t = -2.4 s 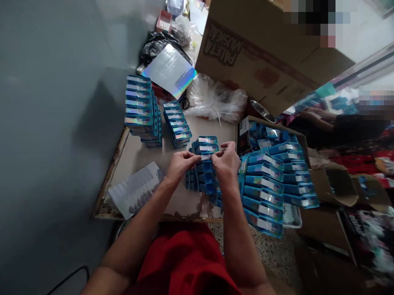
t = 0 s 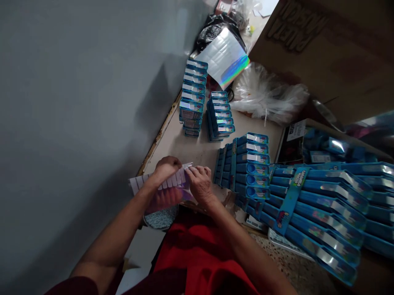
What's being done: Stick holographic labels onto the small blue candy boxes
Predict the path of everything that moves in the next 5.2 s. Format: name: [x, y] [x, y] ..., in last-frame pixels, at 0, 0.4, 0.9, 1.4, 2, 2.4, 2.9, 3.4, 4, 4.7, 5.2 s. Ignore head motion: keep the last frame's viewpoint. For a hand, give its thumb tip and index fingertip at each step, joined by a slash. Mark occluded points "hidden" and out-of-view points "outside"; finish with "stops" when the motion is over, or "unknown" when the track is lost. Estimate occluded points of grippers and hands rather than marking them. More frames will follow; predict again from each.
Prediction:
holographic label sheet with white backing: [164, 190] [166, 181] [167, 174] stops
holographic label strip: hidden [192, 179] [211, 184] [209, 170] [234, 182] [250, 168] [251, 167] stops
holographic label strip: hidden hidden hidden [223, 209] [236, 206] [246, 196] [255, 188] [273, 186] [254, 180] stops
left hand: [179, 166]/[179, 167] [178, 161]/[180, 162] [207, 180]/[206, 182] [205, 172]/[200, 171] [224, 179]/[220, 181] [244, 165]/[241, 168] [243, 165]/[236, 171] [267, 181]/[262, 182] [249, 178]/[238, 183] [206, 169]/[202, 166] [155, 180]/[147, 175]
right hand: [189, 175]/[186, 171] [192, 178]/[193, 181] [216, 192]/[220, 189] [223, 196]/[221, 181] [245, 183]/[242, 190] [264, 169]/[259, 171] [259, 167]/[269, 167] [286, 158]/[287, 165] [265, 182]/[272, 170] [271, 181]/[271, 163] [193, 175]/[191, 172]

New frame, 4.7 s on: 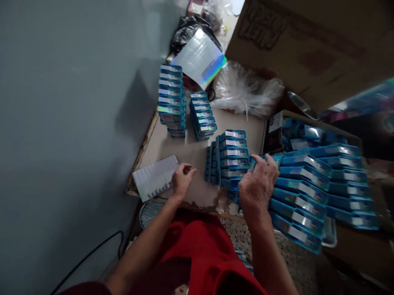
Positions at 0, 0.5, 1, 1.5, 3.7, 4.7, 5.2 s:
holographic label sheet with white backing: [156, 177] [157, 178] [161, 181] [161, 189] [178, 203] [167, 176] [167, 176]
holographic label strip: hidden hidden hidden hidden hidden [205, 197] [228, 191]
left hand: [193, 169]/[189, 167] [145, 186]/[136, 182] [145, 187]/[136, 184] [147, 198]/[145, 189] unknown
right hand: [248, 172]/[246, 156] [183, 176]/[180, 173] unknown

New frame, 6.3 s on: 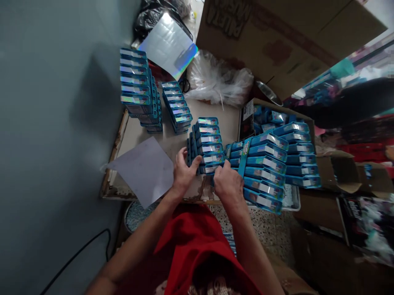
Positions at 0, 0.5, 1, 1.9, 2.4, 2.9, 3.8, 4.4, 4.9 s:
holographic label sheet with white backing: [143, 170] [143, 170] [143, 170] [143, 170] [143, 170] [143, 170] [141, 182] [140, 187] [137, 182]
six-pack of small blue candy boxes: [210, 146] [196, 147] [183, 90] [180, 93] stops
holographic label strip: [207, 197] [205, 194] [215, 171] [193, 147] [197, 130] stops
left hand: [198, 156]/[189, 152] [196, 151]/[194, 149] [188, 87]/[179, 97] [190, 143]/[186, 147] [193, 129]/[191, 130] [193, 129]/[190, 131] [137, 180]/[139, 181] unknown
right hand: [221, 167]/[225, 163] [203, 167]/[200, 166] [217, 169]/[220, 161] [201, 147]/[207, 142] [207, 132]/[213, 123] [203, 133]/[215, 129] [141, 169]/[133, 159] [135, 167]/[131, 164] [140, 182]/[135, 179]

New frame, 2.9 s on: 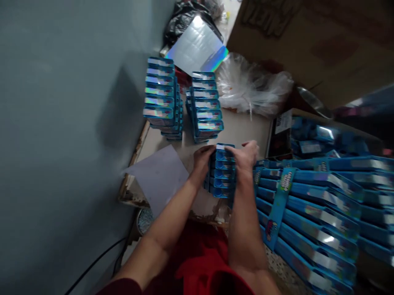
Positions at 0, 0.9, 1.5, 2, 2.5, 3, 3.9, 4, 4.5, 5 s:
holographic label sheet with white backing: [159, 176] [161, 197] [160, 202] [155, 198] [158, 191] [162, 183] [162, 183] [162, 183] [158, 193] [156, 201]
holographic label strip: hidden hidden hidden [153, 191] [161, 184] [199, 169] [224, 156] stops
left hand: [217, 145]/[213, 145] [151, 191]/[153, 192] unknown
right hand: [227, 148]/[242, 145] [156, 183]/[149, 170] [151, 178]/[147, 174] [154, 197]/[149, 192] [160, 192]/[163, 172] [209, 170]/[219, 163] [225, 156]/[237, 153] [228, 157]/[238, 153] [163, 179]/[159, 169] [159, 175]/[156, 172]

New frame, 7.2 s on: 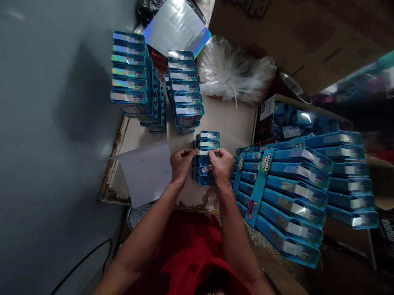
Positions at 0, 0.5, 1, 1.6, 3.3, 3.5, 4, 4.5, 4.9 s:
holographic label sheet with white backing: [145, 172] [145, 172] [145, 172] [145, 172] [158, 201] [152, 195] [153, 198] [153, 208] [148, 206]
left hand: [197, 149]/[195, 153] [189, 157]/[187, 159] [198, 164]/[194, 167] [199, 160]/[195, 164] [140, 181]/[143, 177] [138, 179]/[142, 175] [140, 179]/[145, 175] [140, 183]/[145, 179] [141, 183]/[147, 178]
right hand: [211, 151]/[211, 154] [218, 144]/[226, 147] [210, 161]/[220, 157] [209, 160]/[223, 157] [154, 188]/[147, 184] [156, 190]/[155, 191] [152, 187]/[150, 190] [153, 188]/[152, 190] [153, 190]/[153, 191]

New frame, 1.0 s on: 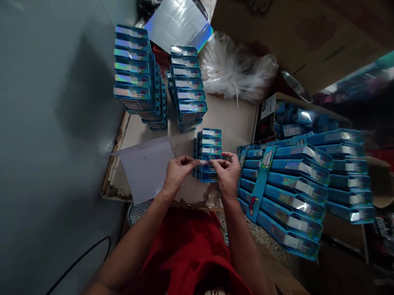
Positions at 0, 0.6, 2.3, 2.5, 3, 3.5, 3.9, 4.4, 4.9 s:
holographic label sheet with white backing: [147, 169] [147, 169] [159, 198] [154, 192] [154, 195] [155, 204] [150, 203] [154, 203] [151, 205]
left hand: [200, 161]/[196, 164] [201, 158]/[196, 162] [141, 178]/[144, 174] [140, 176]/[144, 172] [142, 176]/[147, 172] stops
right hand: [212, 158]/[222, 154] [211, 158]/[225, 155] [155, 185]/[149, 181] [157, 187]/[156, 188] [154, 184]/[152, 187] [155, 185]/[154, 187] [155, 187]/[155, 188] [153, 188]/[154, 190] [152, 187]/[151, 187]

